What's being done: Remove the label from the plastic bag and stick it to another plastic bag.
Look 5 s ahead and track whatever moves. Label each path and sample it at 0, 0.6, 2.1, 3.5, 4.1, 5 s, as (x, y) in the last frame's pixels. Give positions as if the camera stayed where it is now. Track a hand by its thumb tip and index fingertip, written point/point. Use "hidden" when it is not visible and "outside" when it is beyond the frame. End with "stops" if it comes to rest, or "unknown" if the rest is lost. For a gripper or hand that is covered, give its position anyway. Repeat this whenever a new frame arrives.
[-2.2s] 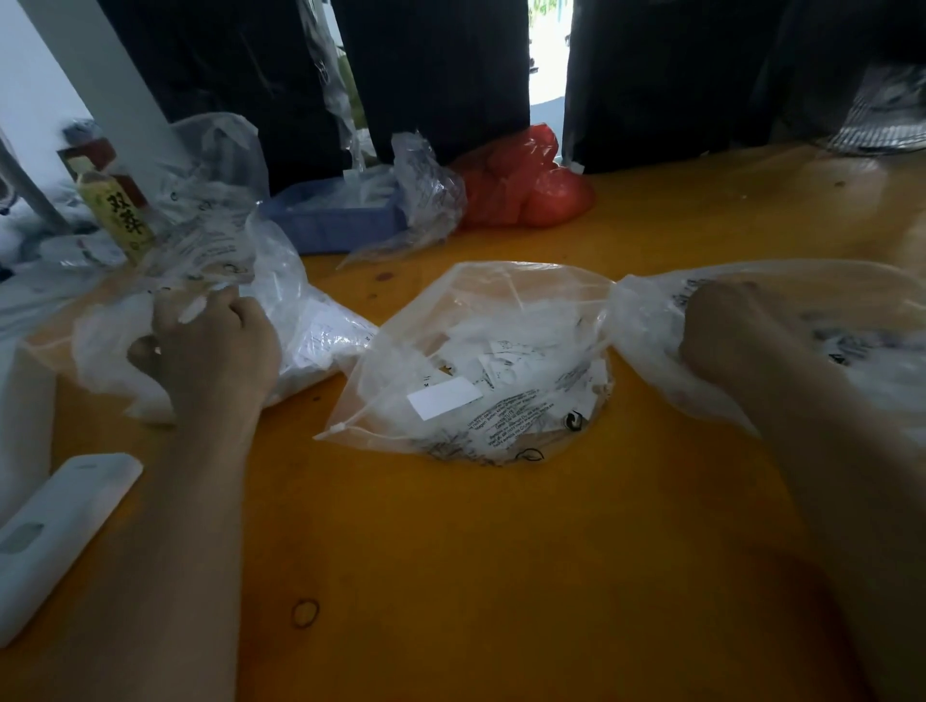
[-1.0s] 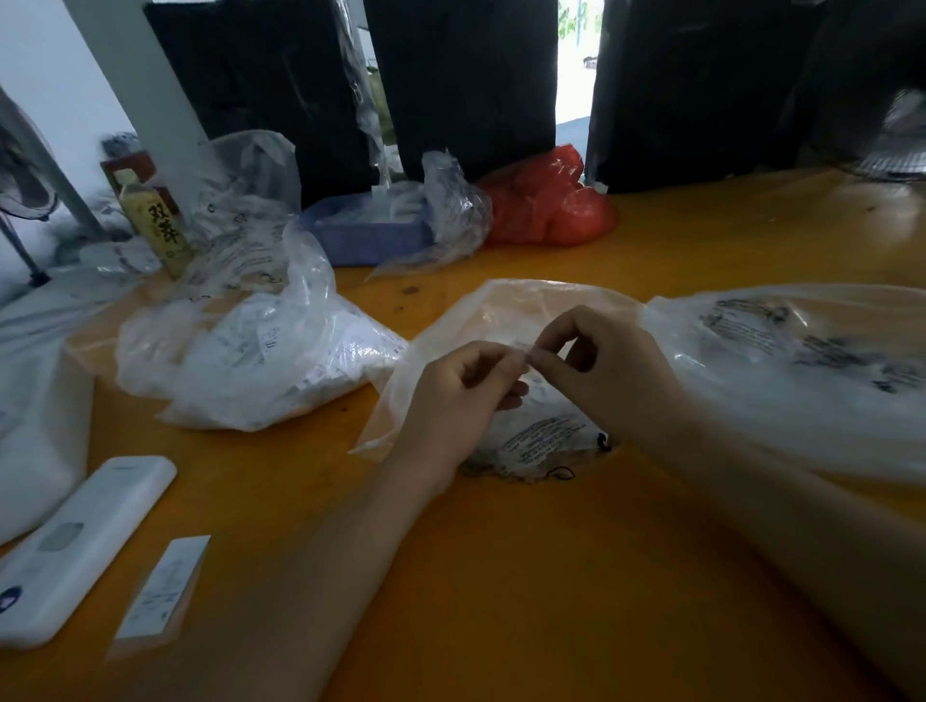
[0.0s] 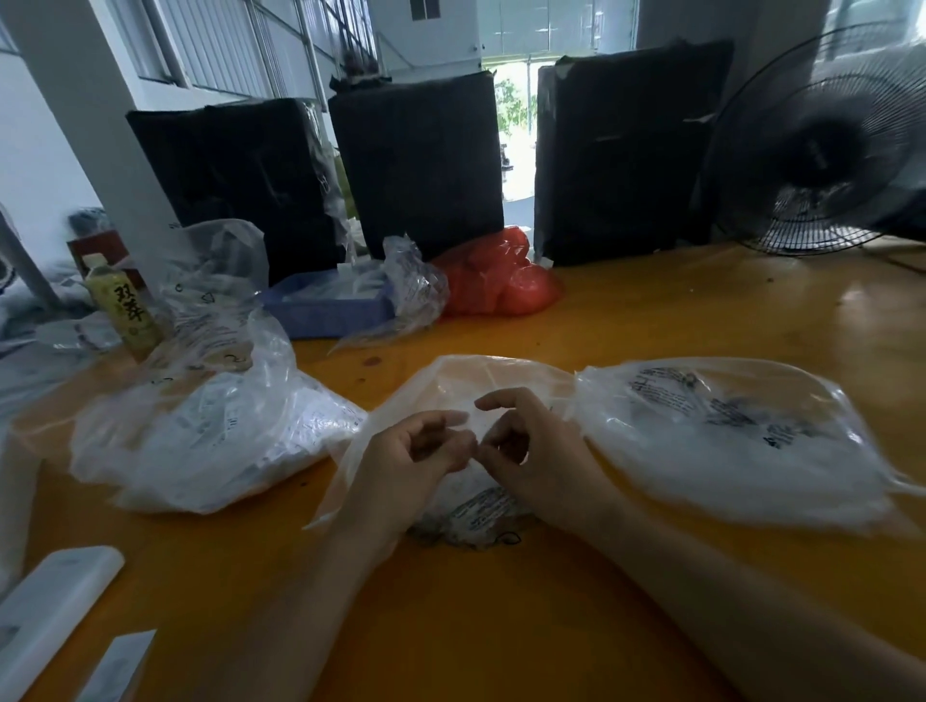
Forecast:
small clear plastic sleeve: (476, 433) (471, 438) (431, 438) (459, 433) (463, 435) (468, 431)
white printed label: hidden hidden (499, 397) (507, 395) (503, 402) (493, 418)
left hand: (470, 428)/(465, 409) (462, 433)/(466, 420) (437, 418)/(422, 425) (449, 430)/(449, 419) (467, 432)/(462, 418) (468, 434)/(465, 420)
right hand: (475, 450)/(479, 402) (475, 433)/(479, 436) (488, 413)/(510, 433) (505, 393)/(513, 383) (505, 399)/(498, 393) (504, 412)/(492, 405)

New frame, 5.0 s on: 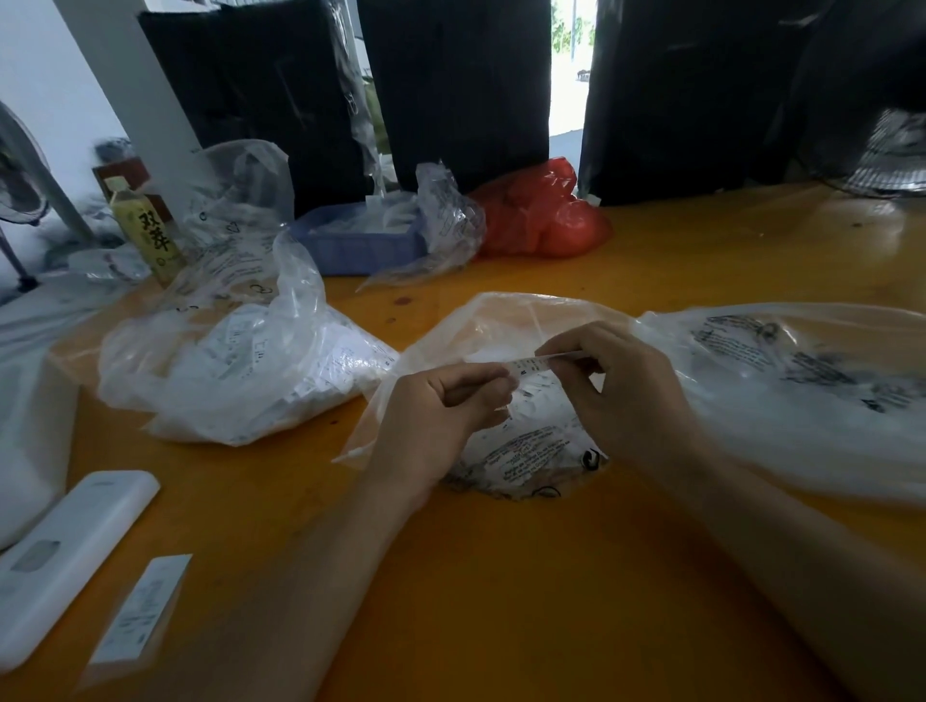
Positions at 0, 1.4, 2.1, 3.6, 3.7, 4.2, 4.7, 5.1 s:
small clear plastic sleeve: (514, 376) (213, 303) hidden hidden hidden hidden hidden hidden
white printed label: (541, 363) (219, 303) hidden hidden hidden hidden hidden hidden
small clear plastic sleeve: hidden hidden hidden (519, 383) (522, 379) (484, 379) (498, 388) (497, 384)
left hand: (514, 380)/(511, 363) (218, 308)/(190, 280) (274, 260)/(269, 258) (514, 369)/(518, 361) (517, 374)/(516, 363) (471, 358)/(469, 351) (493, 375)/(494, 365) (494, 377)/(494, 363)
right hand: (555, 357)/(541, 349) (654, 315)/(665, 332) (739, 363)/(735, 381) (529, 377)/(528, 386) (531, 370)/(529, 380) (548, 377)/(546, 375) (531, 409)/(545, 392) (569, 405)/(559, 404)

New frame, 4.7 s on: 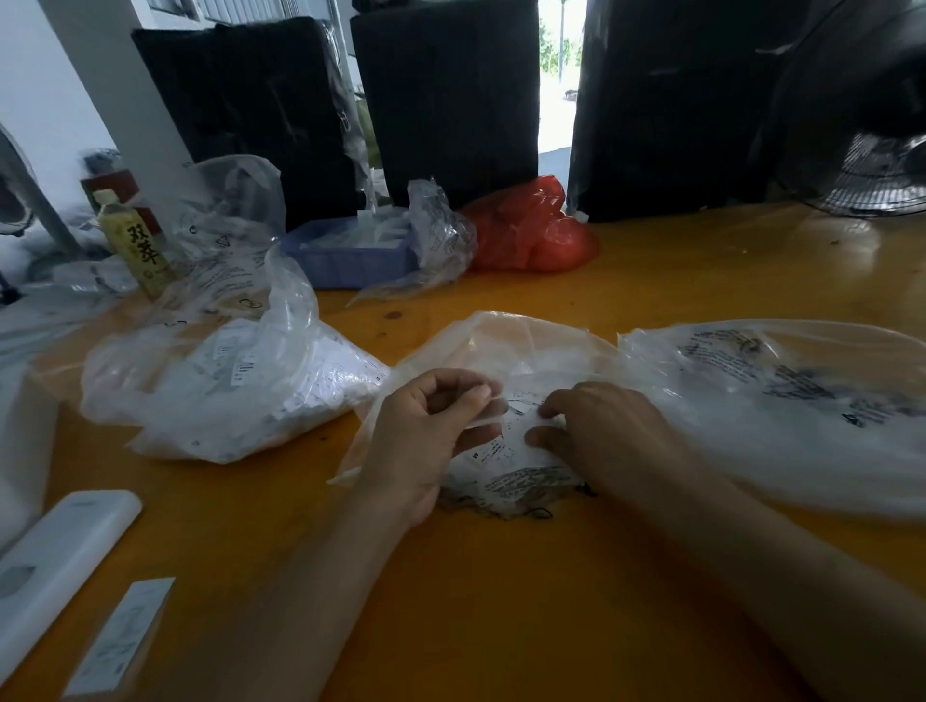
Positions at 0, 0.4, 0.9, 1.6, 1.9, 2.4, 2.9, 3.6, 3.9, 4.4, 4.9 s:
small clear plastic sleeve: (489, 404) (487, 400) (493, 396) (513, 400) (517, 402) (522, 409) (514, 405) (510, 401) (518, 402) (504, 419) (509, 404)
white printed label: hidden hidden (559, 372) (560, 366) (551, 371) (538, 381) (559, 368) (533, 396) (525, 397) (502, 423) (507, 412)
left hand: (484, 391)/(485, 381) (485, 393)/(485, 379) (484, 386)/(489, 377) (506, 397)/(514, 381) (509, 405)/(515, 391) (519, 413)/(523, 400) (512, 405)/(507, 400) (498, 390)/(499, 377) (507, 396)/(504, 377) stops
right hand: (521, 424)/(535, 407) (560, 420)/(550, 419) (559, 369)/(568, 349) (549, 366)/(550, 346) (551, 363)/(542, 354) (544, 373)/(532, 361) (553, 363)/(551, 351) (536, 386)/(524, 383) (536, 376)/(545, 347) (526, 389)/(515, 380) (524, 393)/(529, 379)

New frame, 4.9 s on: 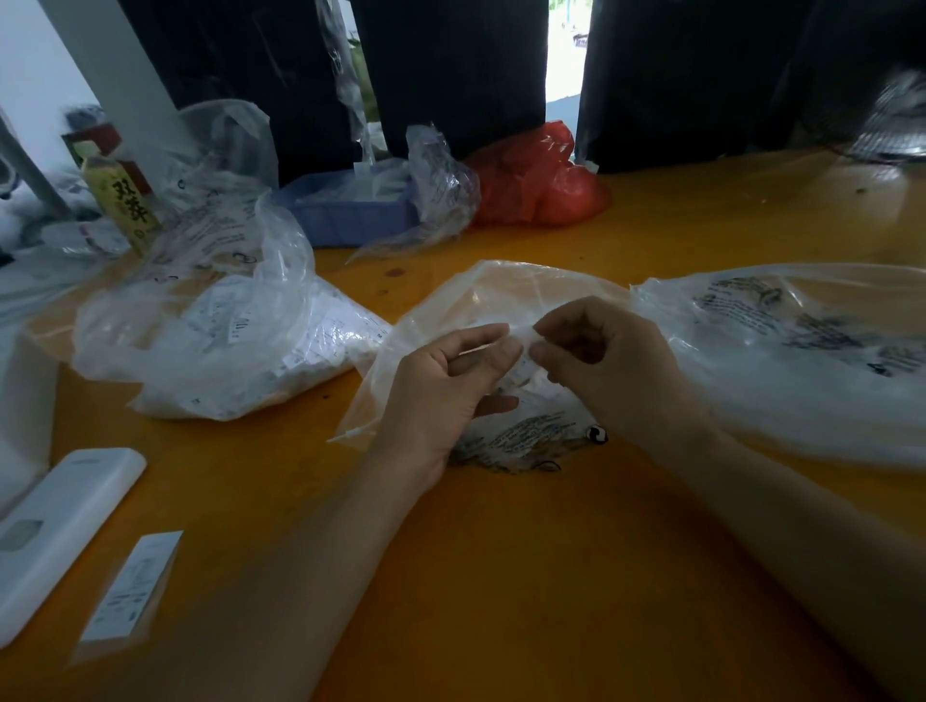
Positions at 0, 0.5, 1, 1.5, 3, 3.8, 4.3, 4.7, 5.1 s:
small clear plastic sleeve: (517, 356) (517, 342) (157, 219) hidden hidden hidden hidden hidden hidden
white printed label: (515, 365) (520, 339) (159, 217) hidden hidden hidden hidden hidden hidden
small clear plastic sleeve: hidden hidden hidden hidden (602, 235) (497, 343) (479, 360) (501, 369) (506, 367)
left hand: (517, 340)/(511, 324) (504, 346)/(492, 321) (146, 233)/(113, 203) (207, 292)/(206, 295) (490, 354)/(527, 356) (483, 325)/(490, 329) (474, 334)/(485, 334) (492, 362)/(490, 347) (488, 349)/(494, 349)
right hand: (532, 345)/(538, 330) (528, 347)/(543, 312) (588, 301)/(586, 288) (706, 314)/(717, 342) (654, 229)/(657, 228) (548, 338)/(536, 321) (750, 323)/(738, 340) (701, 247)/(689, 235) (528, 365)/(547, 376)

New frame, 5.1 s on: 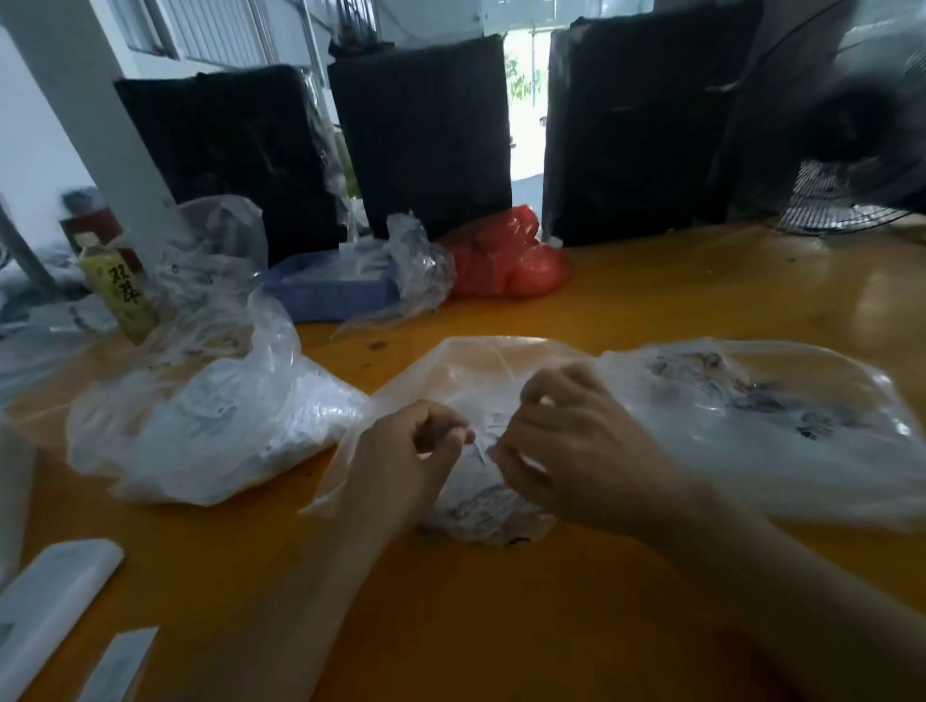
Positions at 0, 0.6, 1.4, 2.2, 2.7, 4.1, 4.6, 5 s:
small clear plastic sleeve: (479, 441) (466, 417) (483, 425) (490, 422) (473, 414) (468, 418) (459, 414) (480, 420)
white printed label: hidden hidden hidden hidden hidden (503, 405) (521, 375) (506, 387)
left hand: (461, 424)/(467, 424) (465, 413)/(468, 413) (463, 408)/(490, 413) (484, 418)/(481, 407) (460, 405)/(459, 404) (454, 403)/(462, 400) (470, 411)/(455, 396) (487, 430)/(471, 413)
right hand: (496, 442)/(516, 450) (522, 400)/(514, 382) (487, 416)/(504, 427) (513, 385)/(518, 414) (505, 433)/(509, 410) (513, 398)/(512, 382) (544, 373)/(544, 361) (532, 385)/(524, 368)

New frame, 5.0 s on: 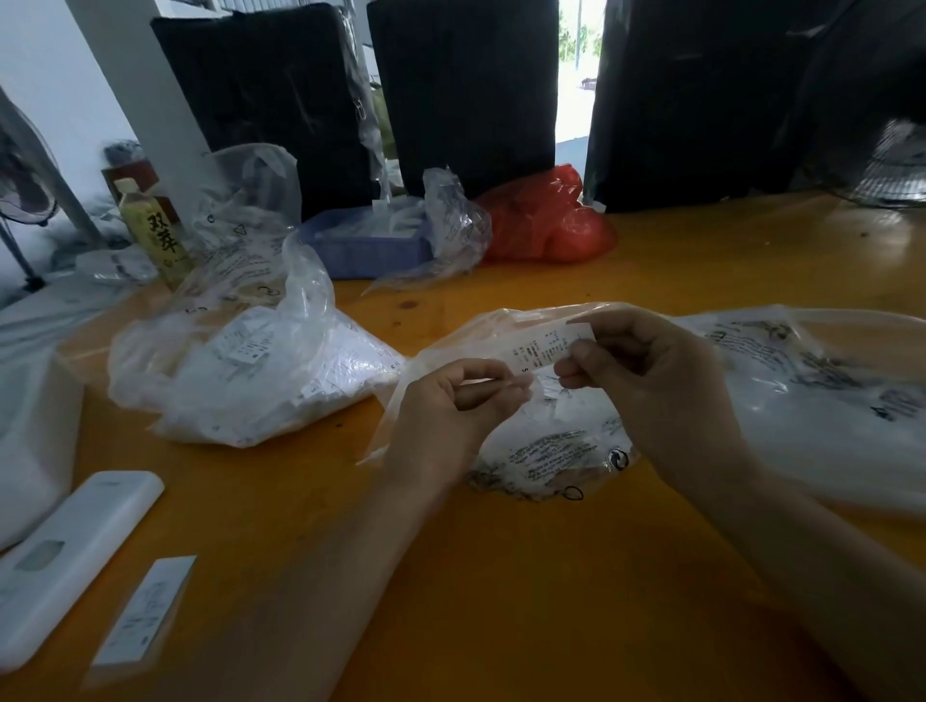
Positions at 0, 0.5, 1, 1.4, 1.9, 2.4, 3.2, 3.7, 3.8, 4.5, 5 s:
small clear plastic sleeve: (518, 381) (524, 381) (525, 381) (528, 386) (536, 389) (535, 388) (536, 367) (219, 296) (242, 333) hidden hidden
white printed label: (550, 346) (549, 353) (563, 335) (546, 359) (542, 383) (538, 385) (541, 363) (224, 295) (245, 333) hidden hidden
left hand: (525, 391)/(509, 373) (525, 394)/(514, 374) (521, 396)/(511, 373) (528, 398)/(514, 373) (523, 391)/(517, 372) (524, 389)/(519, 368) (512, 379)/(502, 351) (205, 316)/(189, 286) (221, 346)/(212, 324) (441, 333)/(457, 323) (522, 390)/(525, 334)
right hand: (579, 345)/(572, 326) (575, 348)/(572, 329) (588, 332)/(589, 324) (574, 349)/(572, 343) (570, 364)/(554, 351) (559, 365)/(547, 356) (576, 347)/(576, 337) (730, 331)/(750, 362) (769, 356)/(774, 382) (736, 301)/(735, 330) (555, 359)/(550, 360)

